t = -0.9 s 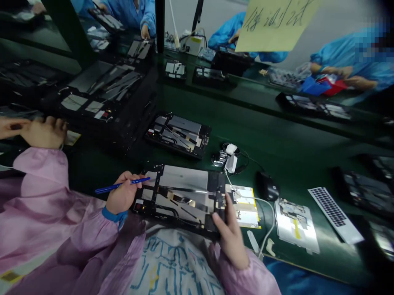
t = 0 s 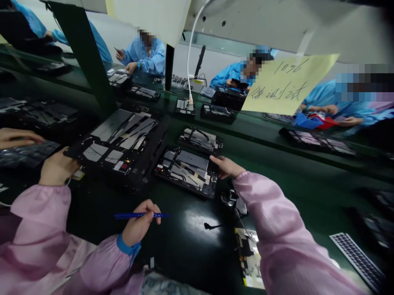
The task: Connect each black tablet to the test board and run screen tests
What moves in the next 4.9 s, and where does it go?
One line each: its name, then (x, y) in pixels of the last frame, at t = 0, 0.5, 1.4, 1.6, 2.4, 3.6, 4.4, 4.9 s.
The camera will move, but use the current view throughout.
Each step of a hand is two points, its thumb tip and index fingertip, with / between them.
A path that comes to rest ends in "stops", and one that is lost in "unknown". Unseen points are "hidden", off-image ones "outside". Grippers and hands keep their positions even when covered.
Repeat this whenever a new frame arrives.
black tablet: (187, 170) (199, 177) (185, 264) (184, 264) (188, 268) outside (191, 247) (194, 246)
blue pen: (140, 216) (133, 219) (145, 242) (144, 243) (138, 236) outside (188, 278) (252, 264)
left hand: (153, 210)/(154, 214) (145, 205)/(149, 204) (156, 232)/(153, 230) (155, 231)/(152, 231) (158, 231)/(149, 225) outside (186, 291)/(196, 282) (262, 263)/(260, 260)
right hand: (210, 157)/(215, 157) (225, 172)/(227, 172) (203, 276)/(211, 249) (207, 270)/(208, 263) outside outside/(238, 275) (260, 273)/(248, 257) (275, 269)/(267, 263)

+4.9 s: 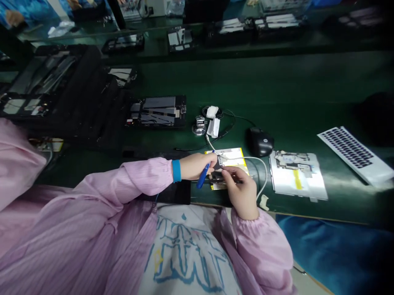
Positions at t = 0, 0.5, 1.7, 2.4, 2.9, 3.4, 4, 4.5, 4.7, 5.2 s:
left hand: (213, 171)/(211, 169) (210, 164)/(208, 166) (207, 168)/(208, 166) (209, 166)/(210, 165) (218, 168)/(215, 167) (207, 168)/(205, 171) (202, 171)/(204, 172) (204, 170)/(205, 172) (208, 167)/(205, 171) (204, 169)/(204, 172)
right hand: (221, 171)/(219, 170) (211, 181)/(213, 168) (211, 181)/(214, 169) (211, 183)/(211, 168) (221, 181)/(220, 172) (226, 176)/(224, 174) (219, 179)/(214, 170) stops

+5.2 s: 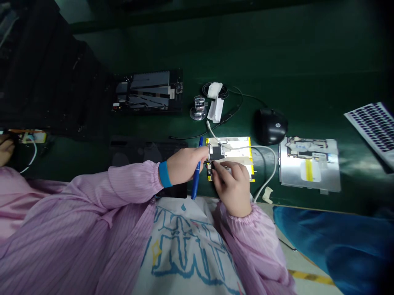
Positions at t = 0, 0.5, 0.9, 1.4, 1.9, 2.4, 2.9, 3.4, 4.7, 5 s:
black tablet: (149, 167) (149, 167) (149, 167) (147, 170) (141, 174) (138, 178) (139, 179) (130, 183) (135, 173) (145, 173)
blue pen: (197, 168) (198, 168) (147, 148) (103, 152) (106, 159) (110, 155) (113, 153) (102, 155) (95, 156) (90, 154)
clear protective film: hidden hidden hidden hidden hidden hidden hidden hidden (150, 223) (130, 207)
left hand: (201, 161)/(200, 165) (200, 162)/(201, 165) (161, 145)/(152, 143) (114, 150)/(106, 148) (112, 153)/(104, 153) (115, 150)/(105, 151) (118, 145)/(110, 148) (107, 142)/(107, 150) (106, 146)/(99, 147) (105, 143)/(98, 145)
right hand: (215, 172)/(212, 162) (214, 171)/(212, 161) (214, 169)/(213, 161) (214, 158)/(220, 144) (154, 204)/(151, 191) (146, 206)/(149, 175) (147, 200)/(133, 188) (127, 177)/(124, 157) (180, 226)/(181, 225) (132, 238)/(127, 212)

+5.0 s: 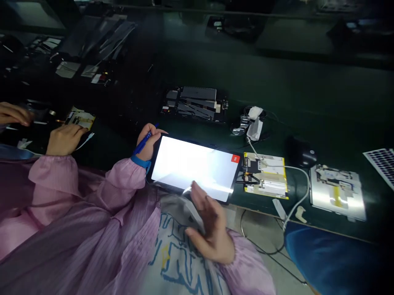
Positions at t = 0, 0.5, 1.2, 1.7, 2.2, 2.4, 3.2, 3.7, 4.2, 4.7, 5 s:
clear protective film: (194, 197) (201, 202) (206, 189) (255, 163) (254, 151) (252, 158) hidden hidden hidden hidden hidden
right hand: (190, 230)/(204, 199) (178, 276)/(162, 216) (253, 187)/(243, 171) (335, 109)/(299, 114) (335, 97)/(306, 103) (332, 104)/(300, 109) (186, 182)/(180, 172) unknown

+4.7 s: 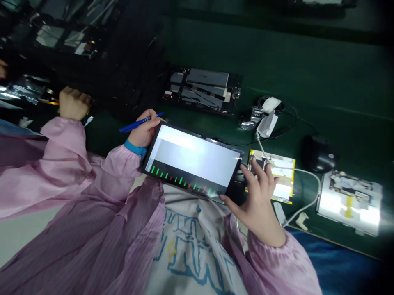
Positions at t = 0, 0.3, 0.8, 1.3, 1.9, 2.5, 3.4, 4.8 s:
black tablet: (193, 162) (193, 163) (194, 164) (191, 163) (193, 160) (190, 156) (186, 154) (189, 154)
white USB cable: (319, 180) (319, 180) (319, 180) (319, 180) (322, 177) (319, 184) (326, 188) (327, 188)
left hand: (161, 120)/(152, 121) (161, 121)/(153, 121) (162, 121)/(153, 122) (162, 122)/(153, 123) (162, 119)/(152, 118) (162, 116)/(151, 114) stops
right hand: (223, 192)/(241, 166) (228, 196)/(248, 169) (208, 197)/(210, 180) (194, 192)/(189, 182) (261, 142)/(263, 144) (254, 178)/(247, 184) (240, 173)/(235, 179) (239, 171)/(240, 182)

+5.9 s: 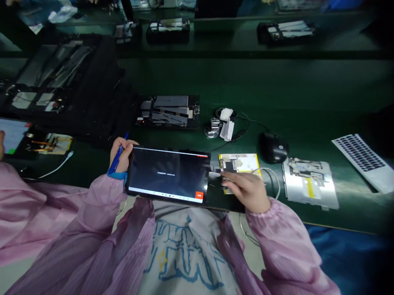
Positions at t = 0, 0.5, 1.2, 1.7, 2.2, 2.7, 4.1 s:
white USB cable: (275, 175) (283, 174) stops
black adapter cable: hidden (231, 142) (229, 154) (229, 154) (227, 154) stops
right hand: (220, 183)/(217, 176) (210, 150)/(206, 151) (215, 183)/(213, 180) (215, 182)/(215, 182) (214, 183)/(214, 184) (212, 183)/(214, 185) (228, 168)/(230, 163)

